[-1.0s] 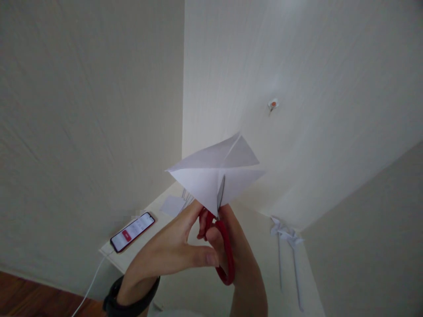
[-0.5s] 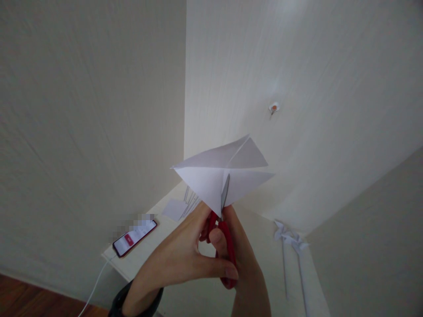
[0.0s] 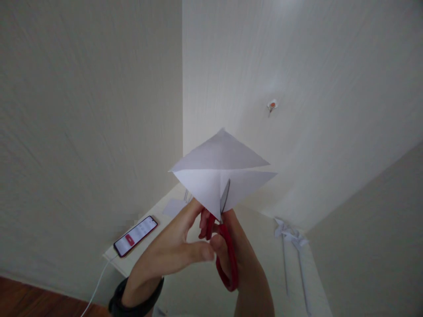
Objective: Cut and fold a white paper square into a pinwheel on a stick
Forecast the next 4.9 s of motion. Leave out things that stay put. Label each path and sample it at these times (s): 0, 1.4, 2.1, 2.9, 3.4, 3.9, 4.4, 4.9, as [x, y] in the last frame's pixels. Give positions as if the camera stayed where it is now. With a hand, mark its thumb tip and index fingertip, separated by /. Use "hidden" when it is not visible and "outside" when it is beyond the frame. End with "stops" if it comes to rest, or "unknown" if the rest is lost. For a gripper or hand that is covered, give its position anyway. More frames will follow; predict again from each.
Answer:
white paper square: [221, 171] [212, 181] stops
red-handled scissors: [220, 222] [219, 231] stops
left hand: [217, 247]/[222, 199] [200, 198]/[199, 216] stops
right hand: [200, 232]/[201, 212] [198, 254]/[203, 227] [211, 259]/[200, 228] [217, 259]/[198, 224] [219, 260]/[200, 226] [217, 262]/[199, 229] [215, 262]/[200, 231] [217, 260]/[198, 228]

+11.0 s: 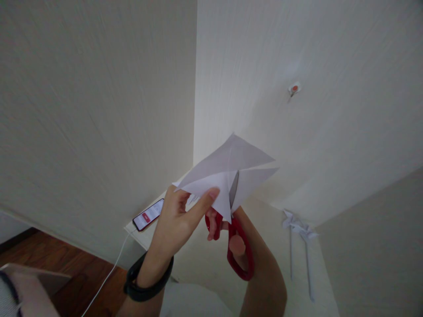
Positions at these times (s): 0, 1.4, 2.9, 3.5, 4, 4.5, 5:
left hand: [214, 189]/[216, 218] [213, 189]/[216, 213] [215, 194]/[213, 224] [220, 193]/[216, 231] [219, 194]/[216, 233] [217, 194]/[216, 228] [216, 195]/[215, 227]
right hand: [244, 252]/[200, 214] [231, 244]/[209, 219] [208, 237]/[205, 214] [240, 250]/[212, 221] [233, 250]/[209, 219] [244, 254]/[213, 225] [227, 254]/[209, 208]

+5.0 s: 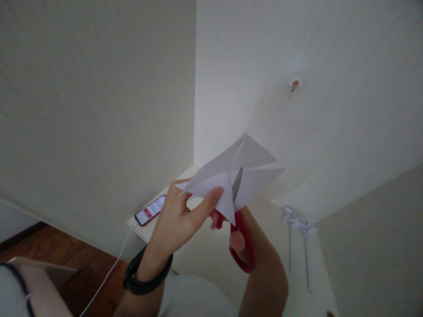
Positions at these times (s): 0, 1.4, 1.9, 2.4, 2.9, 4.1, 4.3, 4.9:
white paper square: [231, 172] [232, 173] [231, 172] [231, 172] [230, 176] [227, 177] [224, 176] [216, 177]
red-handled scissors: [233, 213] [234, 212] [235, 211] [234, 211] [233, 212] [234, 214] [232, 214] [224, 214]
left hand: [217, 189]/[216, 220] [218, 192]/[215, 224] [218, 192]/[216, 227] [217, 193]/[216, 224] [220, 194]/[217, 225] [210, 185]/[210, 193] [207, 179]/[206, 186] [199, 179]/[198, 191]
right hand: [227, 245]/[209, 203] [241, 244]/[212, 211] [238, 244]/[211, 208] [234, 241]/[210, 205] [235, 242]/[204, 205] [232, 243]/[208, 199] [232, 243]/[205, 199] [227, 243]/[198, 205]

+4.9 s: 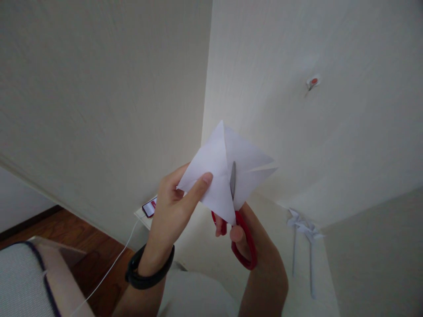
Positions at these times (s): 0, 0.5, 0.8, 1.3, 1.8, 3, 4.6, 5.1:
white paper square: [227, 172] [195, 188] [185, 190] [177, 190] [190, 183] [216, 211] [228, 206] [228, 213]
red-handled scissors: [233, 210] [209, 221] [201, 222] [194, 229] [211, 238] [279, 200] [231, 246] [243, 235]
left hand: [210, 172]/[208, 185] [177, 193]/[178, 204] [171, 195]/[171, 208] [160, 198]/[161, 211] [175, 186]/[178, 188] [206, 197]/[206, 210] [230, 204]/[227, 194] [232, 209]/[231, 204]
right hand: [238, 237]/[207, 199] [199, 255]/[189, 220] [190, 253]/[180, 220] [193, 269]/[167, 222] [221, 278]/[200, 242] [260, 210]/[259, 200] [232, 226]/[235, 221] unknown

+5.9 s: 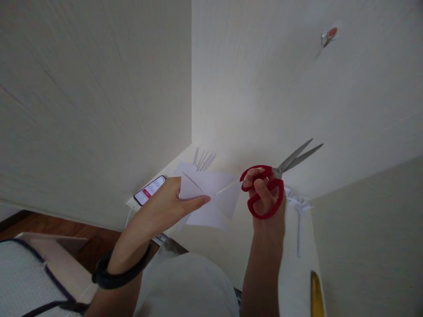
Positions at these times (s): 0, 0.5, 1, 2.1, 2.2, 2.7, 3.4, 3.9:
white paper square: [210, 198] [207, 200] [205, 207] [205, 212] [205, 213] [204, 213] [204, 219] [204, 226]
red-handled scissors: [276, 173] [261, 175] [260, 180] [254, 177] [252, 177] [253, 175] [242, 185] [244, 182]
left hand: [211, 196]/[210, 192] [212, 198]/[207, 198] [212, 191]/[212, 191] [211, 190]/[211, 194] [211, 191]/[212, 195] [209, 191]/[213, 193] [213, 201]/[214, 199] [218, 204]/[216, 214]
right hand: [253, 179]/[256, 174] [235, 181]/[247, 174] [233, 186]/[245, 180] [236, 190]/[236, 180] [236, 190]/[236, 180] [232, 185]/[235, 180] [218, 197]/[233, 186] [222, 196]/[230, 187]

